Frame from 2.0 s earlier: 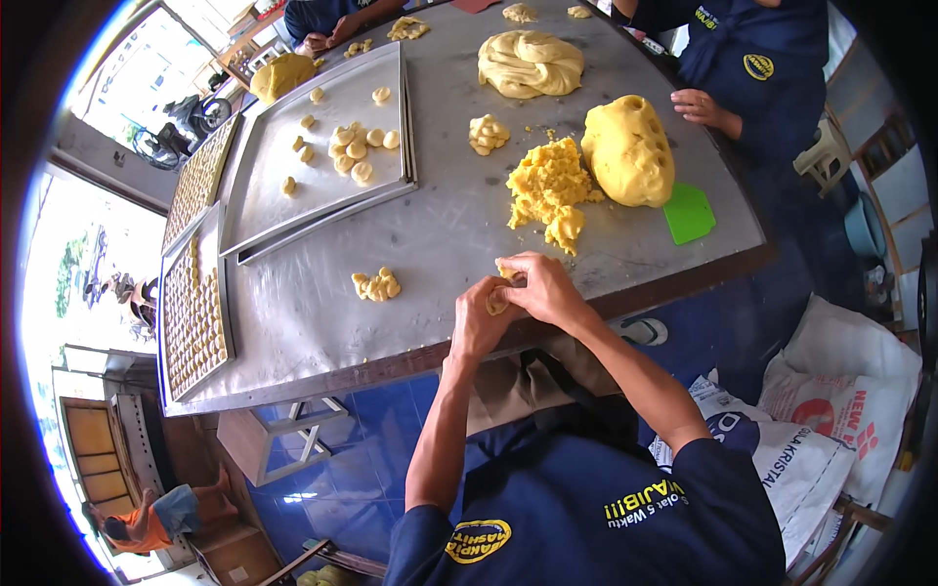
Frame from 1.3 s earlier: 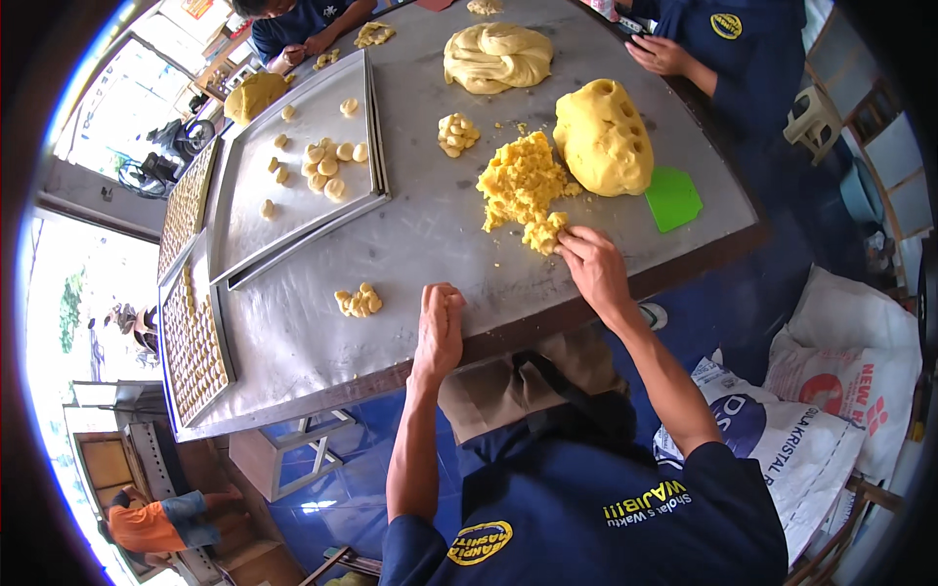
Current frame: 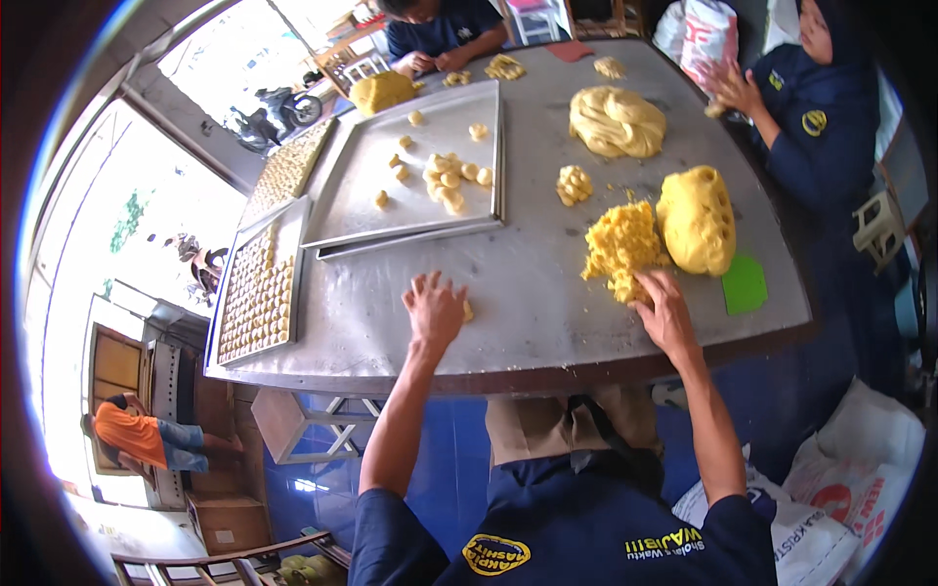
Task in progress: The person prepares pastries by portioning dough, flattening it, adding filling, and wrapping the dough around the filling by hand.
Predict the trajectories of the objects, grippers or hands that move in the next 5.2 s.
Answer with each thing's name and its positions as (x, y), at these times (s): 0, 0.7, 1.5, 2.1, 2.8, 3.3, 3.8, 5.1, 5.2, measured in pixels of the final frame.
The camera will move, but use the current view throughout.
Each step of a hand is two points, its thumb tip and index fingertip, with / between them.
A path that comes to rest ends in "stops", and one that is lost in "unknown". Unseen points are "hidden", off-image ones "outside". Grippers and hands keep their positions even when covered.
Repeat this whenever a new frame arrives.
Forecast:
small pastry dough piece: (466, 311) hidden hidden (562, 326) (549, 339) (559, 338) (529, 322) (487, 331) (481, 308)
lump of yellow filling: (629, 287) (638, 284) (639, 286) (582, 325) (553, 335) (560, 335) hidden hidden hidden
lump of yellow filling: hidden hidden hidden hidden hidden hidden (637, 298) (589, 284) (591, 292)
left hand: (462, 289)/(453, 278) (550, 297)/(528, 291) (532, 310)/(515, 295) (555, 315)/(561, 306) (573, 333)/(561, 325) (581, 335)/(571, 324) (528, 314)/(545, 312) (498, 326)/(491, 301) (491, 309)/(481, 282)
right hand: (640, 303)/(640, 269) (657, 292)/(652, 274) (658, 291)/(655, 268) (587, 335)/(585, 309) (569, 335)/(561, 324) (582, 308)/(574, 286) (641, 310)/(643, 290) (604, 295)/(589, 276) (601, 298)/(585, 279)

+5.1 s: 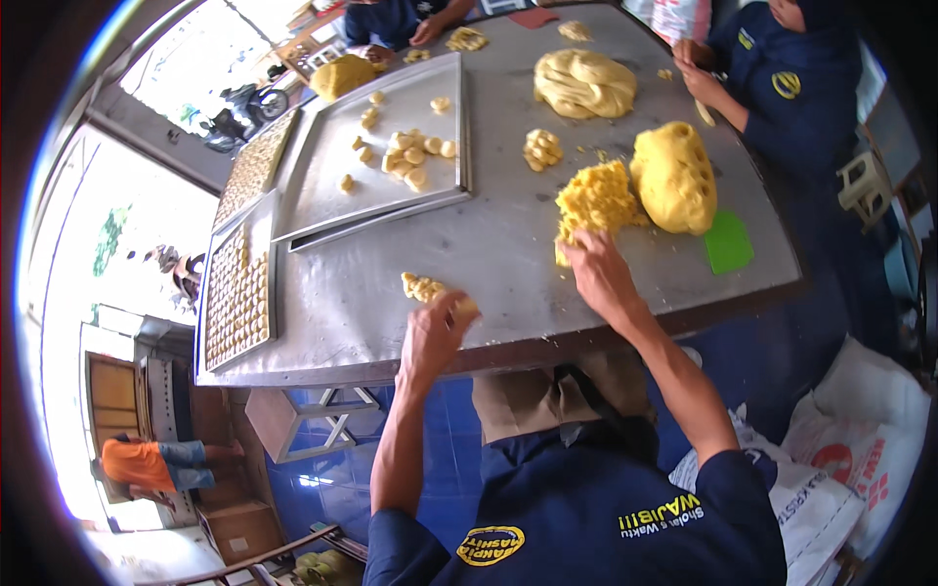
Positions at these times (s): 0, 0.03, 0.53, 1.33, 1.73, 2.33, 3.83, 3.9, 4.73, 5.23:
small pastry dough piece: (463, 308) (454, 285) (404, 168) stops
small pastry dough piece: hidden hidden (423, 295) hidden hidden (507, 315) (529, 301) (529, 314) (517, 305) (510, 300)
lump of yellow filling: (566, 251) (568, 259) (618, 257) (617, 244) (623, 250) (636, 251) (534, 301) (534, 313) hidden hidden
lump of yellow filling: hidden hidden hidden hidden hidden hidden hidden hidden (594, 229) (606, 259)
left hand: (474, 302)/(464, 277) (464, 285)/(451, 258) (420, 282)/(412, 286) (413, 287)/(409, 264) (524, 290)/(502, 286) (519, 263)/(506, 247) (546, 304)/(536, 291) (547, 308)/(539, 294) (513, 286)/(520, 290) (505, 284)/(520, 280)
right hand: (582, 261)/(565, 242) (579, 265)/(561, 246) (624, 273)/(621, 240) (629, 254)/(618, 236) (629, 255)/(625, 231) (648, 271)/(641, 241) (535, 315)/(520, 292) (536, 315)/(525, 282) (591, 227)/(596, 207) (610, 276)/(611, 245)

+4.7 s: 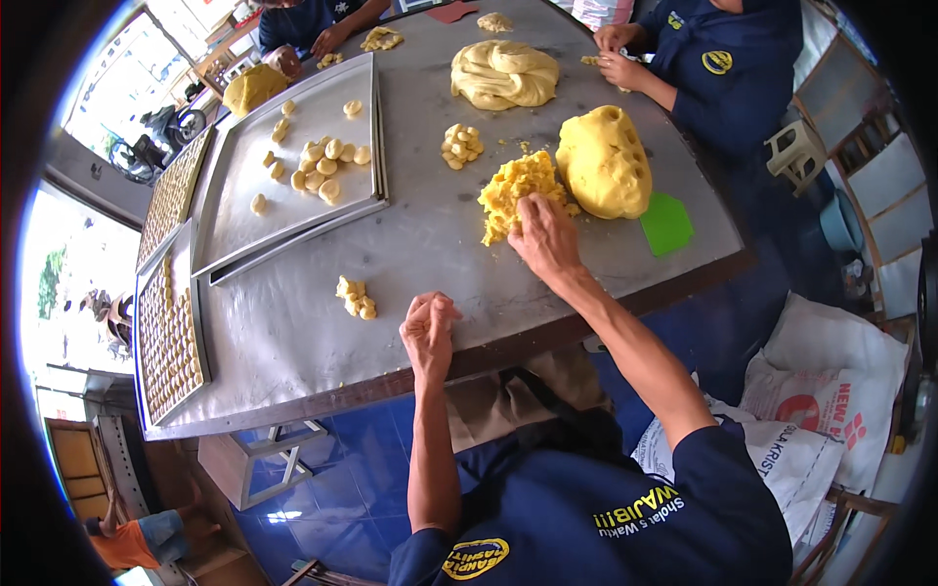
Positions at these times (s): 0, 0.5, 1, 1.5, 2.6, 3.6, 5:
small pastry dough piece: (449, 314) (440, 309) (426, 323) (298, 210) stops
small pastry dough piece: hidden hidden hidden hidden (348, 280) (319, 334) (394, 310)
lump of yellow filling: (520, 224) (536, 254) (540, 252) (535, 254) (540, 245) (542, 251) (563, 268)
left hand: (442, 295)/(450, 298) (433, 294)/(447, 287) (422, 311)/(418, 302) (413, 280)/(407, 271) (339, 271)/(348, 266) (326, 337)/(312, 315) (385, 322)/(389, 303)
right hand: (518, 222)/(521, 201) (543, 271)/(540, 239) (547, 268)/(545, 246) (547, 273)/(538, 250) (552, 244)/(544, 230) (575, 265)/(561, 238) (574, 275)/(564, 245)

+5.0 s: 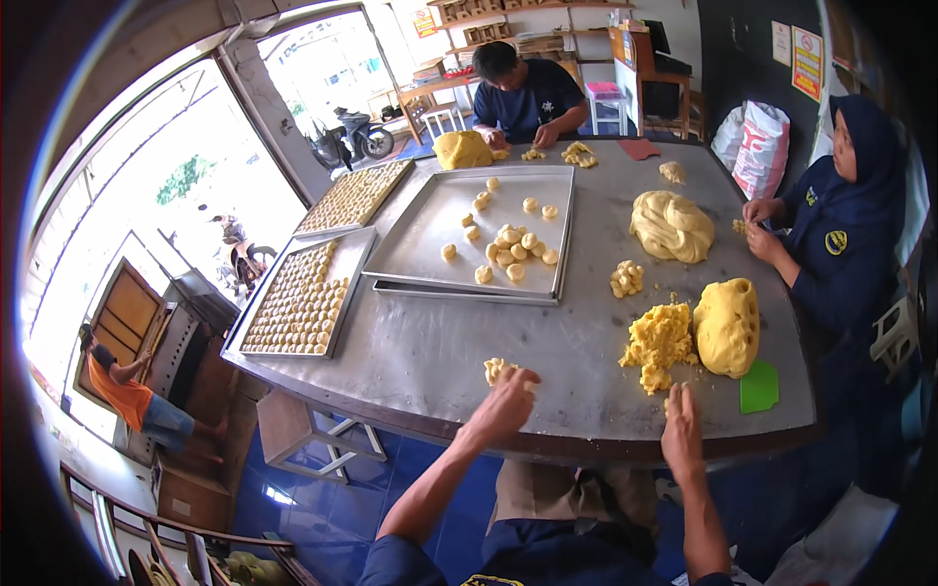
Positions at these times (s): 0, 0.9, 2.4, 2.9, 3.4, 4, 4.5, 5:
small pastry dough piece: (529, 385) (564, 406) (596, 405) (607, 396) (571, 391) (554, 400) stops
lump of yellow filling: (668, 403) hidden (598, 403) hidden hidden hidden hidden hidden
left hand: (518, 391)/(527, 378) (589, 370)/(584, 356) (603, 416)/(595, 389) (608, 410)/(603, 399) (577, 388)/(578, 384) (553, 390)/(549, 387) (558, 361)/(549, 357) (495, 360)/(496, 340)
right hand: (674, 411)/(675, 385) (674, 424)/(676, 394) (599, 406)/(593, 400) (597, 402)/(603, 379) (652, 396)/(655, 377) (657, 397)/(660, 377) stops

